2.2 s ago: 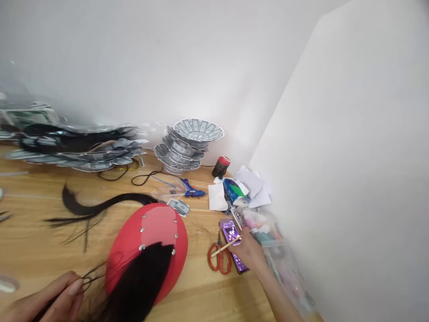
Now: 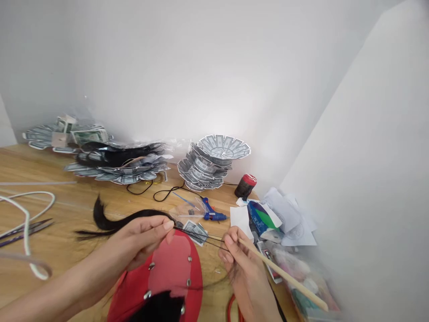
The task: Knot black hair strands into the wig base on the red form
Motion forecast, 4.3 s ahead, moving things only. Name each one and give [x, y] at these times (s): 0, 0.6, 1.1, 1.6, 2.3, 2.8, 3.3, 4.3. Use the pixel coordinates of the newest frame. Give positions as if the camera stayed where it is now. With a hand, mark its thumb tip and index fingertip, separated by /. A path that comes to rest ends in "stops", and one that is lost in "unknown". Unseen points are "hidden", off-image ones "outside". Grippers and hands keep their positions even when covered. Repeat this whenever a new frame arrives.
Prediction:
wooden-handled hook needle: [285, 276] [297, 255] [226, 280] [232, 285] [244, 296] [262, 284] [238, 257] [189, 292]
thin lock of black hair: [180, 229] [163, 200] [120, 223] [145, 237] [184, 259] [164, 212] [108, 234] [177, 256]
right hand: [227, 235]/[234, 243] [238, 230]/[247, 237] [217, 242]/[227, 258] unknown

